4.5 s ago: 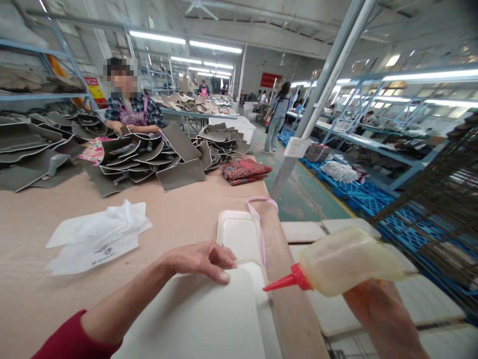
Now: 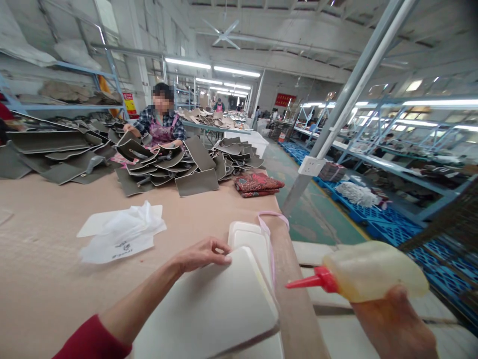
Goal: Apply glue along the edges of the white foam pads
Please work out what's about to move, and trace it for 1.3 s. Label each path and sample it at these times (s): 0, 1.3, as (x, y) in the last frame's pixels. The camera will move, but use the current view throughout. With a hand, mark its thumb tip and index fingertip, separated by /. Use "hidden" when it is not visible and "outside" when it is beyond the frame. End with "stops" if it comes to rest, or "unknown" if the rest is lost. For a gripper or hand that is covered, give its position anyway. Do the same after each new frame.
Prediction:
glue bottle with red nozzle: (368, 271) (284, 275)
white foam pad: (209, 309) (225, 307)
left hand: (232, 261)/(235, 263) (242, 265)/(238, 251)
right hand: (394, 285)/(369, 261) (297, 276)/(286, 268)

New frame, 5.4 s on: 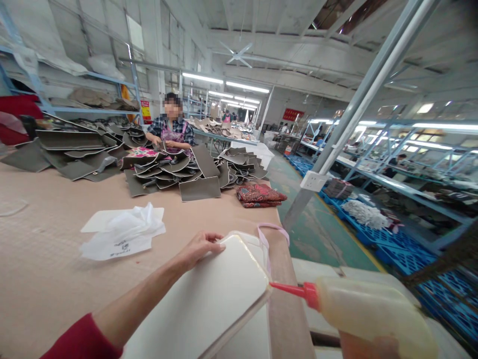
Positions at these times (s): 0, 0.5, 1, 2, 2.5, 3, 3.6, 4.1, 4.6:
glue bottle with red nozzle: hidden (322, 295) (275, 271) (251, 269) (270, 269) (314, 276) (313, 260) (316, 260) (318, 266)
white foam pad: (205, 304) (218, 296) (222, 312) (217, 307) (221, 306) (224, 298) (230, 285) (228, 286) (224, 287)
left hand: (227, 248)/(227, 243) (230, 246)/(224, 244) (224, 255)/(222, 255) (218, 261)/(220, 257) (215, 293)/(217, 271) (224, 280)/(221, 267) (227, 268)/(228, 254) (225, 265)/(226, 251) (225, 261)/(229, 247)

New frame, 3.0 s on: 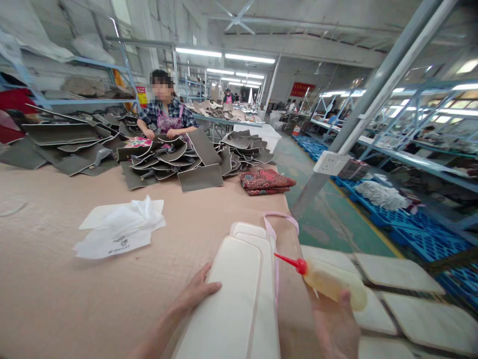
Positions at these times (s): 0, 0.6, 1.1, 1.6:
glue bottle with red nozzle: (332, 282) (330, 263) (336, 265) (340, 275)
white foam pad: (224, 304) (229, 294) (226, 297) (220, 300)
left hand: (223, 286)/(222, 267) (225, 276)/(227, 255) (221, 275)/(225, 252) (220, 270)/(228, 248)
right hand: (346, 286)/(337, 269) (342, 267)/(336, 254) (346, 271)/(344, 255) (350, 284)/(348, 267)

